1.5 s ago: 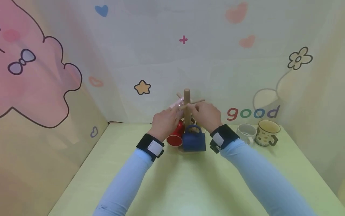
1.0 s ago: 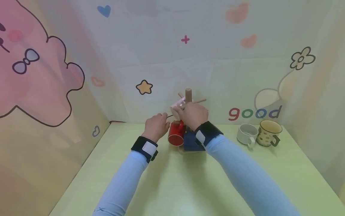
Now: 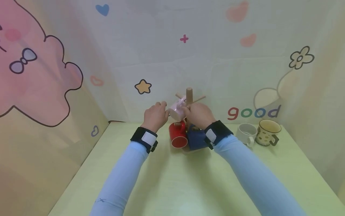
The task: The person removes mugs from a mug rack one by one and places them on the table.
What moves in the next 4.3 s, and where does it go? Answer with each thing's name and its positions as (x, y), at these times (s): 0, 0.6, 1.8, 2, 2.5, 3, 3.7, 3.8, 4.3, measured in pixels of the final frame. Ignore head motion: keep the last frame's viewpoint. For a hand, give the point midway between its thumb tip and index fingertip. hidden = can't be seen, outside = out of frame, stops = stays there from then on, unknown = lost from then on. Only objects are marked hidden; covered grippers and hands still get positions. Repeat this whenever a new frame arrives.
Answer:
left hand: (170, 109) (177, 101) (175, 105) (175, 105) (175, 106) (171, 107) (167, 115) (169, 115) (175, 115)
right hand: (186, 113) (194, 111) (196, 103) (197, 102) (197, 102) (203, 108) (210, 148) (209, 151) (208, 154)

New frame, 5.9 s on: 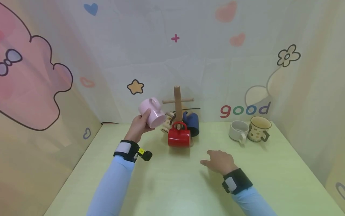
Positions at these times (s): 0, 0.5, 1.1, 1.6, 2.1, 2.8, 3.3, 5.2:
pink mug: (153, 113) (149, 124) (161, 127) (175, 131) (187, 134) (190, 133) (204, 127) (220, 130)
left hand: (154, 111) (152, 123) (162, 126) (176, 130) (185, 135) (189, 133) (173, 129) (156, 152)
right hand: (205, 155) (206, 155) (204, 153) (197, 149) (194, 146) (199, 141) (212, 135) (222, 135)

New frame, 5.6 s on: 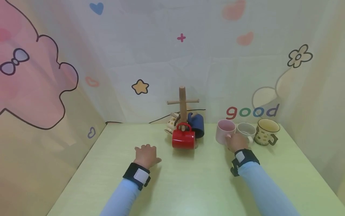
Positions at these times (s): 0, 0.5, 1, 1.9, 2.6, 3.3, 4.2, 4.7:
left hand: (161, 153) (161, 153) (163, 152) (162, 140) (167, 127) (175, 116) (176, 117) (172, 118)
right hand: (227, 138) (227, 138) (226, 139) (221, 132) (196, 134) (184, 130) (184, 131) (188, 130)

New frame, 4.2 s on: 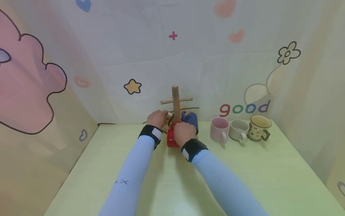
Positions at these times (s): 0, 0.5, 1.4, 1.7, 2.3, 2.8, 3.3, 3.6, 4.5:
cream patterned mug with brown handle: (168, 122) (165, 125) (164, 131) (165, 133) (166, 135) (166, 135) (164, 134) stops
left hand: (171, 116) (167, 118) (164, 122) (164, 123) (165, 125) (164, 125) (163, 126) (162, 125) (155, 131)
right hand: (179, 131) (182, 129) (183, 125) (185, 125) (187, 126) (187, 125) (188, 124) (193, 129) (206, 156)

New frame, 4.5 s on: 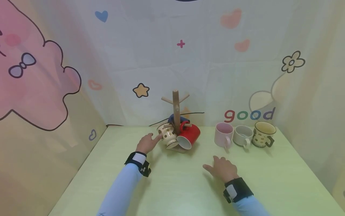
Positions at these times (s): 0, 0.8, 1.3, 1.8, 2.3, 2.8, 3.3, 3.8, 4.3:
cream patterned mug with brown handle: (168, 136) (167, 136) (168, 136) (167, 136) (164, 135) (159, 135) (156, 140) (164, 143) (175, 147)
left hand: (161, 133) (168, 132) (169, 131) (169, 131) (165, 129) (159, 130) (159, 137) (166, 139) (177, 143)
right hand: (210, 159) (208, 165) (209, 165) (209, 165) (209, 165) (210, 165) (209, 164) (204, 160) (195, 156)

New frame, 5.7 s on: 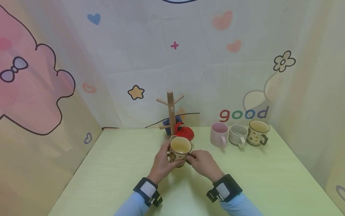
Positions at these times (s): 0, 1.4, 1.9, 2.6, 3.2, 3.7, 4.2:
cream patterned mug with brown handle: (180, 151) (215, 146) (239, 148) (266, 152) (270, 151) stops
left hand: (181, 147) (158, 160) (158, 161) stops
right hand: (188, 156) (220, 149) (245, 152) (270, 156) (275, 157) stops

